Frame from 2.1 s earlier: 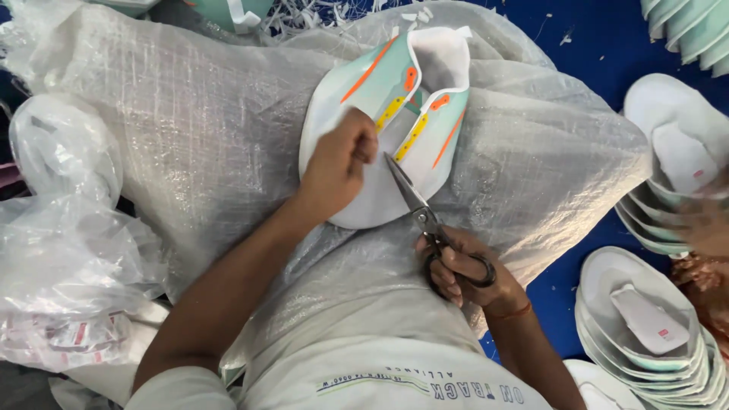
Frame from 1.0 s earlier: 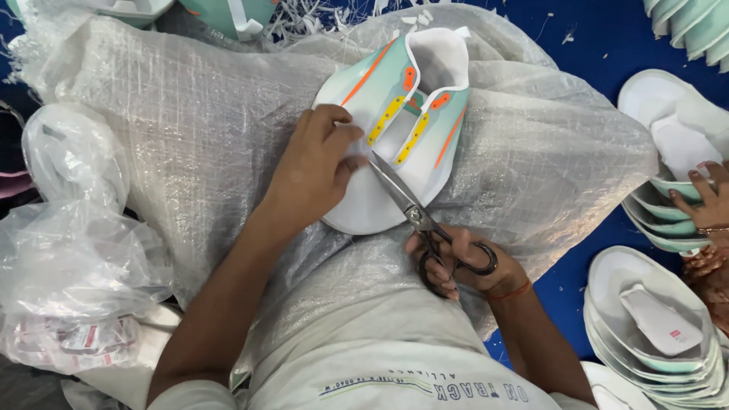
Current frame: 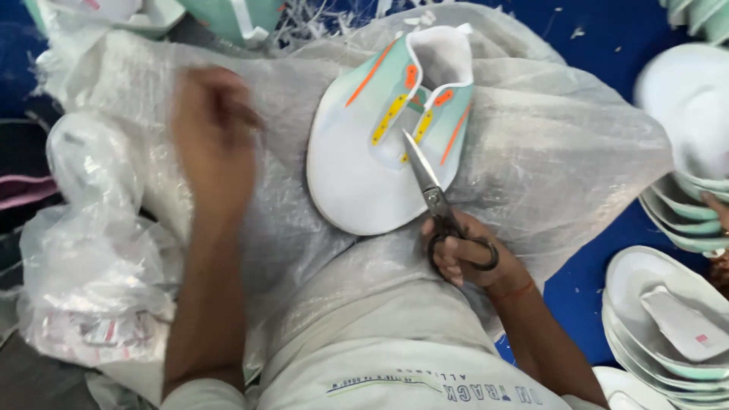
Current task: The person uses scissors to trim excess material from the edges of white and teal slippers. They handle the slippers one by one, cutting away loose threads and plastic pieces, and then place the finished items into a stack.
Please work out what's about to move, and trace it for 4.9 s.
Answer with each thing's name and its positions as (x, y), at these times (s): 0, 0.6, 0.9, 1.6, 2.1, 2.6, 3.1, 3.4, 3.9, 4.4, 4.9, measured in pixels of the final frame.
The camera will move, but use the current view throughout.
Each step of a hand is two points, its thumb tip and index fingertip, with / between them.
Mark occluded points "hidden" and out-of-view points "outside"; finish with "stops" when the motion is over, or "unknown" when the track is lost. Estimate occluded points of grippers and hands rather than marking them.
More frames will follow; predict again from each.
large metal scissors: (435, 198) (432, 195) (427, 198) (557, 192) outside (660, 231) (471, 267) (629, 222) (668, 216) (670, 163) (570, 200)
white and teal slipper upper: (390, 130) (390, 130) (390, 130) (420, 159) (555, 98) (460, 107) (422, 57) (480, 71) (487, 139) (436, 179) (342, 226)
left hand: (247, 118)/(249, 98) (307, 241)/(320, 218) (371, 286)/(393, 260) (432, 100)/(412, 44) (441, 251)/(499, 216) (471, 183)/(430, 87) (442, 186)/(376, 81) (460, 185)/(433, 95) (415, 175)/(425, 159) (260, 75)/(275, 74) (248, 41)/outside
right hand: (441, 245)/(424, 234) (437, 239)/(422, 228) (435, 241)/(419, 228) (499, 238)/(506, 177) (556, 220)/(648, 169) (499, 233)/(571, 186) (513, 333)/(439, 299) (501, 260)/(549, 176) (554, 250)/(606, 181) (599, 232)/(596, 175) (520, 223)/(498, 182)

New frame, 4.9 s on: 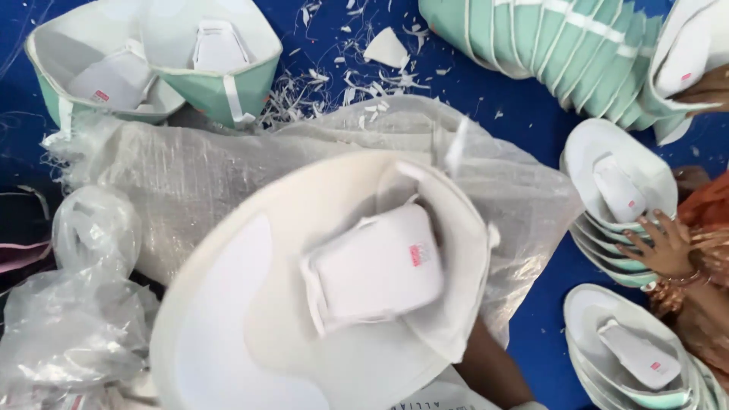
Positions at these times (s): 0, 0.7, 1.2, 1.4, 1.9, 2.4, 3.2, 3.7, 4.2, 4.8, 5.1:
large metal scissors: (505, 242) (410, 287) (409, 271) (411, 287) (425, 246) (434, 198) (459, 167) (418, 270) (406, 289) (389, 274) (391, 279)
white and teal slipper upper: (330, 279) (166, 206) (189, 273) (185, 215) (231, 192) (361, 267) (375, 235) (370, 225) stops
left hand: (259, 140)/(242, 99) (253, 203)/(245, 179) (265, 230)/(260, 207) (271, 238)/(268, 214) (308, 172)/(305, 139) (327, 186)/(329, 155) (352, 264)/(354, 250) (364, 248)/(368, 240) (347, 240)/(354, 234) (336, 229)/(340, 218) (332, 233)/(342, 221)
right hand: (478, 268)/(458, 238) (466, 325)/(386, 312) (443, 316)/(398, 312) (437, 330)/(397, 314) (460, 289)/(417, 292) (393, 240)/(408, 199) (426, 197)/(451, 170) (445, 294)/(405, 296) (437, 298)/(407, 322) (426, 282)/(384, 302) (423, 283)/(390, 307)

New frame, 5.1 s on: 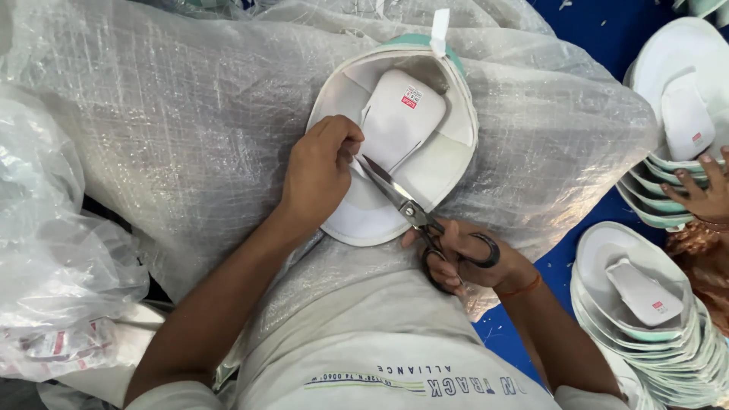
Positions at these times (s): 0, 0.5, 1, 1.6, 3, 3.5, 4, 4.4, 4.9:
large metal scissors: (412, 212) (430, 215) (492, 128) (616, 94) (409, 302) (396, 303) (431, 277) (422, 279) (409, 277)
white and teal slipper upper: (391, 143) (396, 138) (385, 150) (373, 197) (151, 171) (169, 167) (177, 204) (172, 197) (152, 190)
left hand: (342, 150)/(355, 137) (139, 69)/(147, 46) (387, 84)/(396, 55) (395, 71)/outside (172, 18)/outside (197, 31)/outside (309, 74)/(378, 21) (301, 109)/(384, 92) (293, 153)/(388, 157)
right hand: (452, 223)/(407, 243) (445, 256)/(419, 242) (451, 152)/(499, 122) (509, 140)/(560, 110) (477, 343)/(378, 330) (463, 332)/(376, 339) (504, 317)/(403, 322) (510, 305)/(412, 331) (445, 338)/(400, 312)

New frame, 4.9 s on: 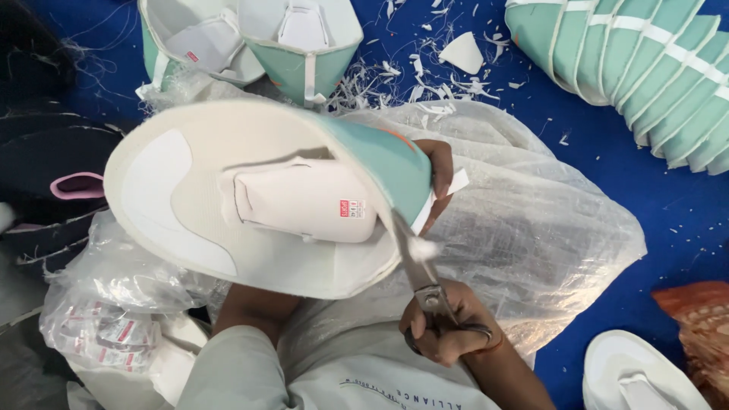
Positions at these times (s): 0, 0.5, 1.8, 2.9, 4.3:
large metal scissors: (431, 300) (429, 308) (497, 208) (558, 203) (520, 221)
white and teal slipper upper: (268, 196) (270, 196) outside hidden hidden
white and teal slipper upper: (301, 40) (301, 40) (301, 40) (490, 89) (479, 144)
left hand: (377, 171)/(430, 187) (382, 171)/(428, 184) outside (446, 142)/(465, 107) (313, 69)/(306, 67)
right hand: (455, 353)/(419, 331) (488, 346)/(419, 339) (478, 220)/(464, 213) (477, 211)/(519, 182) (455, 223)/(491, 201)

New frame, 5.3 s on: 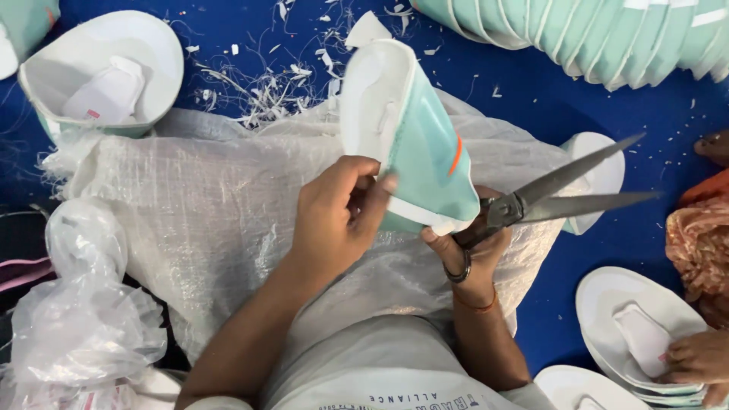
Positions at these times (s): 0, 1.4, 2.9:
large metal scissors: (507, 210) (650, 161) (487, 235)
white and teal slipper upper: (404, 142) (489, 191) (481, 193)
left hand: (397, 187)/(380, 174) (436, 235)/(453, 219) (388, 158)/(382, 135)
right hand: (426, 229)/(458, 193) (600, 195)/(601, 167) (472, 269)/(469, 241)

